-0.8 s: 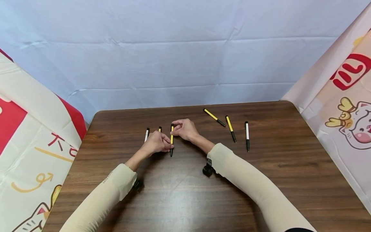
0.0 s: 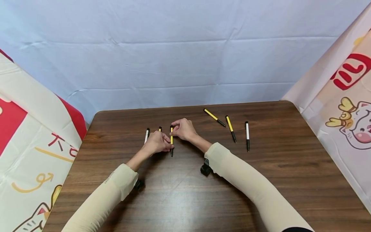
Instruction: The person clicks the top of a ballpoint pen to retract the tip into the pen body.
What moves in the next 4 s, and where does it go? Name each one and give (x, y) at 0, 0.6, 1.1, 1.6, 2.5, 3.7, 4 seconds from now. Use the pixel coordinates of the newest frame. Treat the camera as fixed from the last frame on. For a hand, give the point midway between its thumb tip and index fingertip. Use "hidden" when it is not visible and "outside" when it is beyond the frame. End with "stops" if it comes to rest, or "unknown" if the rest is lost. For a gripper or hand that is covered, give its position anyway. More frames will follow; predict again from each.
left hand: (177, 146) (176, 145) (179, 136) (187, 129) (197, 121) (207, 113) (210, 115)
right hand: (175, 129) (176, 129) (184, 126) (198, 118) (215, 109) stops

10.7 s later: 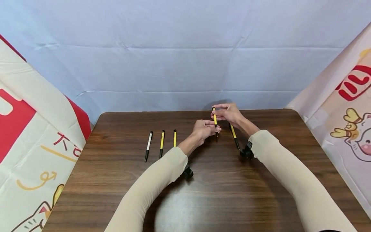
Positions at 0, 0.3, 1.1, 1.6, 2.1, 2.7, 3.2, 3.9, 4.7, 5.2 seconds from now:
yellow and black ballpoint pen: (216, 122) (215, 123) (209, 126) (203, 131) (198, 136) (193, 142) (192, 143) stops
left hand: (222, 126) (221, 126) (215, 130) (209, 135) (203, 141) (199, 147) (197, 149) stops
right hand: (217, 110) (216, 109) (211, 112) (205, 117) (200, 123) (196, 129) (194, 131) (194, 132) (194, 134) (198, 134)

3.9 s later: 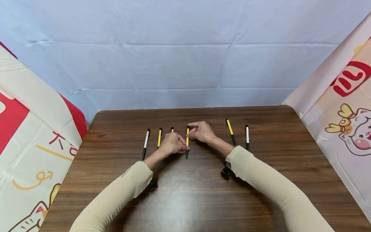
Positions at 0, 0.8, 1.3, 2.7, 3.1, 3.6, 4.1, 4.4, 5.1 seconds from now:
left hand: (192, 148) (192, 148) (192, 146) (217, 132) (226, 134) (232, 135) (238, 136) stops
right hand: (191, 130) (191, 131) (195, 131) (227, 117) (232, 117) (232, 119) stops

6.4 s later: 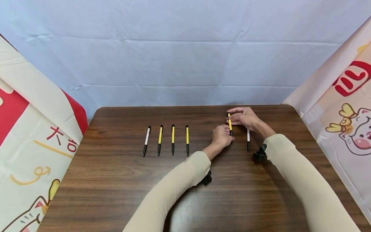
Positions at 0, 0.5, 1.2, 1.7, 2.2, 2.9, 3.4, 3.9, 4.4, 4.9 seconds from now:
yellow and black ballpoint pen: (231, 128) (230, 128) (231, 127) (231, 127) (230, 127) (224, 127) (218, 131) (213, 134) (207, 136) (204, 138)
left hand: (237, 133) (237, 133) (238, 131) (237, 131) (236, 131) (231, 132) (224, 136) (218, 139) (212, 143) (210, 145)
right hand: (233, 115) (232, 114) (232, 114) (231, 114) (230, 113) (225, 115) (219, 118) (214, 120) (208, 123) (206, 125)

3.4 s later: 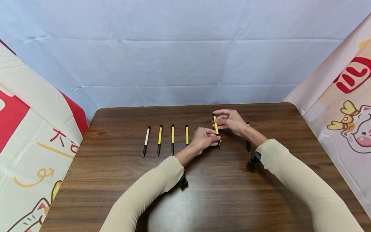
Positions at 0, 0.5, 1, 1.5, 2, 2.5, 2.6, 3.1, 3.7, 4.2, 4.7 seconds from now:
yellow and black ballpoint pen: (217, 131) (212, 134) (205, 137) (203, 138) (202, 139) (201, 140) (201, 140) (201, 141) stops
left hand: (224, 135) (218, 139) (212, 143) (210, 145) (208, 146) (207, 145) (207, 145) (206, 144) (207, 137) (215, 133) (224, 134)
right hand: (218, 117) (213, 119) (208, 122) (206, 124) (205, 126) (204, 128) (204, 128) (204, 128) (210, 126) (223, 122) (235, 120)

